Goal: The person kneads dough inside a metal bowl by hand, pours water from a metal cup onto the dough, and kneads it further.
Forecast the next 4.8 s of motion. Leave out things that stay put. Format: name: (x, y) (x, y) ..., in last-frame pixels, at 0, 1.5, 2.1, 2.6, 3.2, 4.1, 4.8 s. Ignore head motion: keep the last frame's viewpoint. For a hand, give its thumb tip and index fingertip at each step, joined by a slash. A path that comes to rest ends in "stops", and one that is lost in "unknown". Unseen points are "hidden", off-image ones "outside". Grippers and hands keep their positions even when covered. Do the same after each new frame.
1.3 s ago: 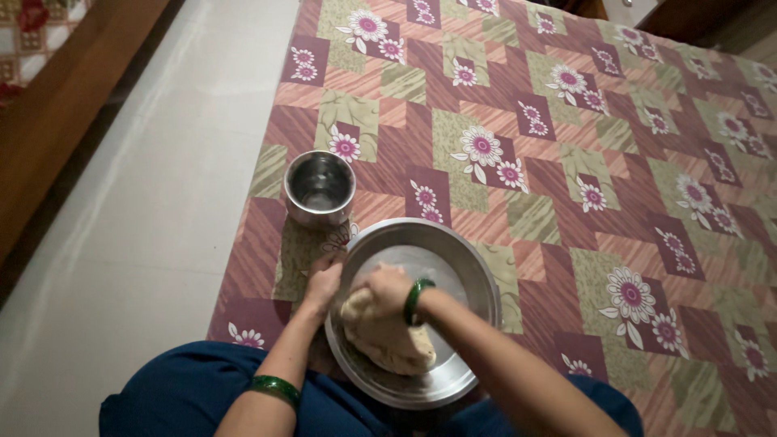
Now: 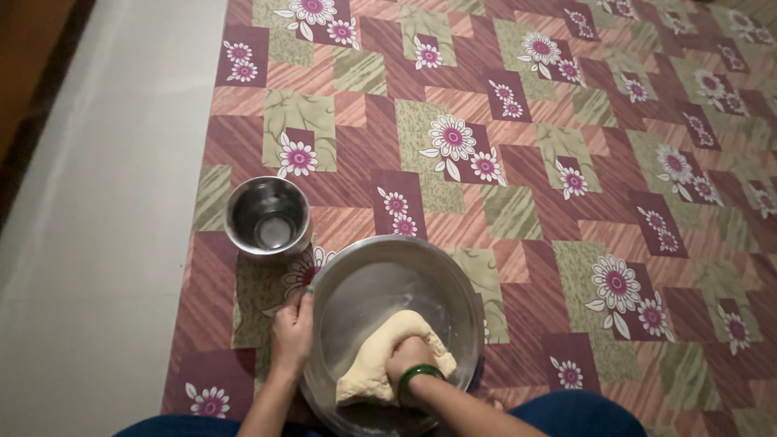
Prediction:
pale dough: (393, 357) (388, 354) (390, 352) (384, 348) (377, 350) (378, 347) (369, 347)
left hand: (307, 294)/(316, 288) (297, 295)/(301, 297) (297, 281)/(300, 285) (296, 286)/(303, 289) (293, 281)/(295, 289) (292, 278)/(295, 284) (292, 294)/(293, 296)
right hand: (393, 364)/(395, 365) (351, 365)/(354, 364) (347, 391)/(356, 393) (335, 358)/(334, 364) (370, 380)/(398, 376) (354, 367)/(360, 364) (385, 356)/(381, 360)

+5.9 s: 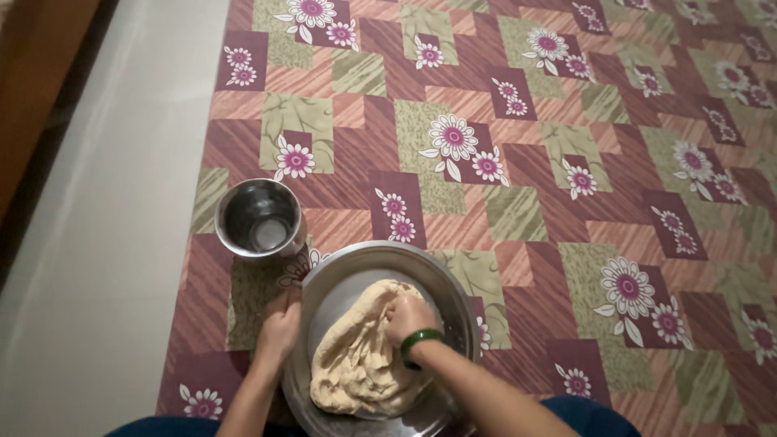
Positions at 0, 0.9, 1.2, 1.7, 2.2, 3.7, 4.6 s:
left hand: (295, 291)/(299, 297) (298, 290)/(303, 307) (301, 298)/(303, 300) (295, 288)/(299, 297) (293, 302)/(297, 303) (296, 286)/(298, 295) (312, 281)/(309, 286)
right hand: (396, 322)/(394, 327) (361, 342)/(370, 344) (345, 306)/(344, 306) (378, 373)/(376, 377) (366, 342)/(366, 348) (402, 332)/(402, 329) (377, 328)/(385, 328)

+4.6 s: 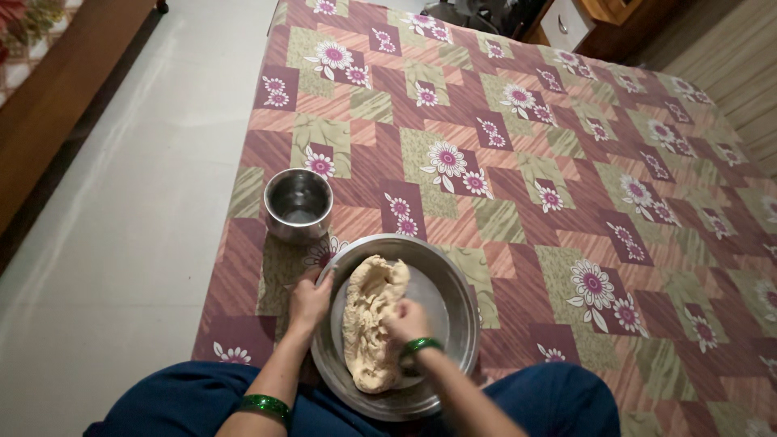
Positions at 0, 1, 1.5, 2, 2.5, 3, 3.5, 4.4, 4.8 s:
pale dough: (374, 323) (374, 325) (375, 340) (376, 345) (371, 352) (404, 305) (407, 318) (392, 280) (353, 319)
right hand: (386, 316)/(392, 317) (370, 291)/(372, 253) (389, 349)/(382, 333) (375, 334)/(359, 276) (356, 348)/(354, 326) (413, 305)/(434, 281) (394, 322)/(425, 305) (391, 277)/(402, 260) (352, 322)/(342, 289)

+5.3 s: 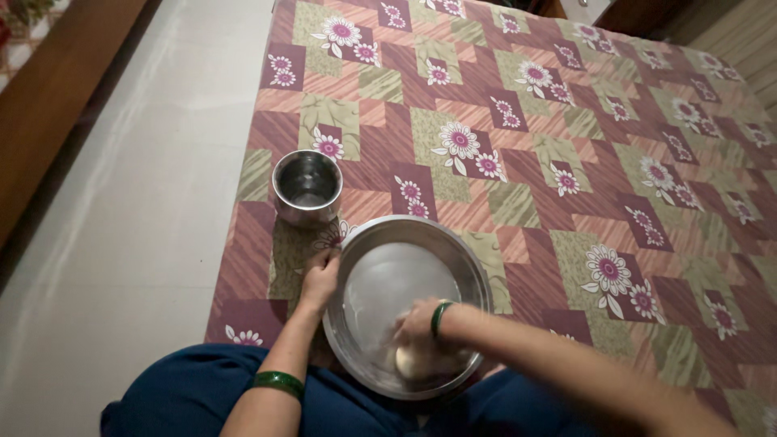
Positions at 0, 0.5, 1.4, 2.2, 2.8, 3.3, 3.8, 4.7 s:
pale dough: (425, 352) (433, 276) (421, 294) (399, 337) (392, 318) (400, 327) (393, 320) (388, 323)
left hand: (339, 251)/(342, 259) (346, 249)/(339, 263) (343, 251)/(343, 258) (340, 258)/(341, 259) (336, 257)/(337, 257) (331, 260)/(328, 259) (328, 262)/(329, 264) (324, 258)/(325, 264)
right hand: (423, 352)/(400, 347) (429, 278)/(425, 248) (407, 325)/(439, 282) (390, 351)/(394, 351) (389, 330)/(390, 330) (375, 363)/(380, 365) (343, 331)/(343, 334) (354, 310)/(355, 315)

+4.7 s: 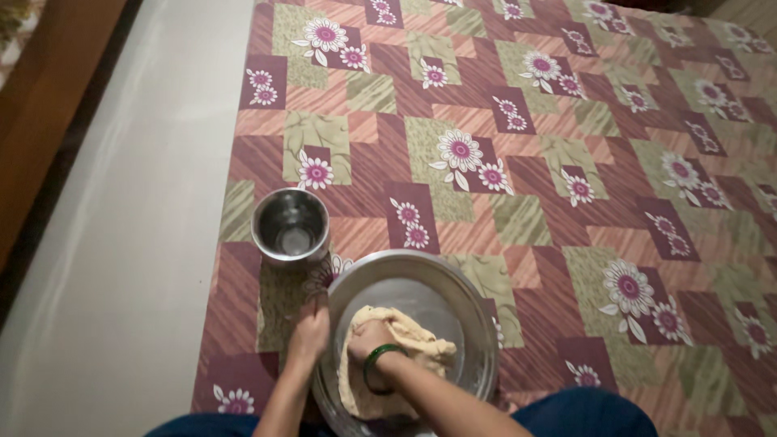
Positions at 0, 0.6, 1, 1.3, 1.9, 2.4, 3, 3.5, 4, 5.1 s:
pale dough: (392, 359) (392, 350) (386, 354) (383, 359) (384, 354) (373, 363) (374, 352) (374, 355) (376, 356) (389, 339)
left hand: (321, 296)/(323, 298) (319, 289)/(321, 290) (318, 294)/(315, 310) (317, 303)/(319, 309) (314, 296)/(315, 296) (319, 300)/(323, 300) (316, 298)/(320, 293) (317, 302)/(318, 302) (305, 334)/(313, 342) (307, 323)/(318, 338)
right hand: (356, 347)/(357, 352) (348, 342)/(351, 345) (383, 396)/(392, 397) (363, 381)/(368, 383) (413, 362)/(413, 363) (398, 353)/(403, 355) (393, 351)/(397, 352) (406, 347)/(404, 339) (403, 327)/(401, 321) (361, 345)/(360, 343)

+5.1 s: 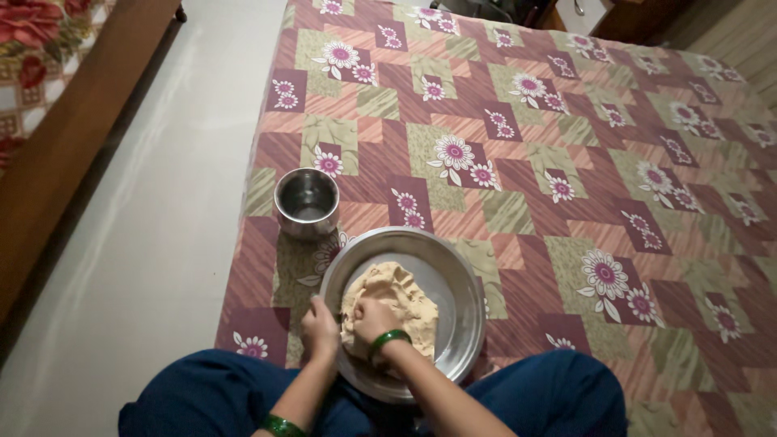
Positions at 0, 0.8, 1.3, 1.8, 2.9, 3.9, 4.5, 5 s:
left hand: (316, 296)/(325, 313) (324, 269)/(328, 274) (324, 265)/(329, 268) (325, 269)/(328, 270) (323, 274)/(325, 281) (332, 276)/(333, 281) (332, 268)/(334, 283) (333, 268)/(333, 277)
right hand: (364, 317)/(363, 316) (346, 304)/(351, 306) (398, 360)/(402, 362) (355, 351)/(353, 352) (402, 288)/(404, 290) (373, 286)/(373, 285) (392, 322)/(392, 320) (387, 306)/(391, 309)

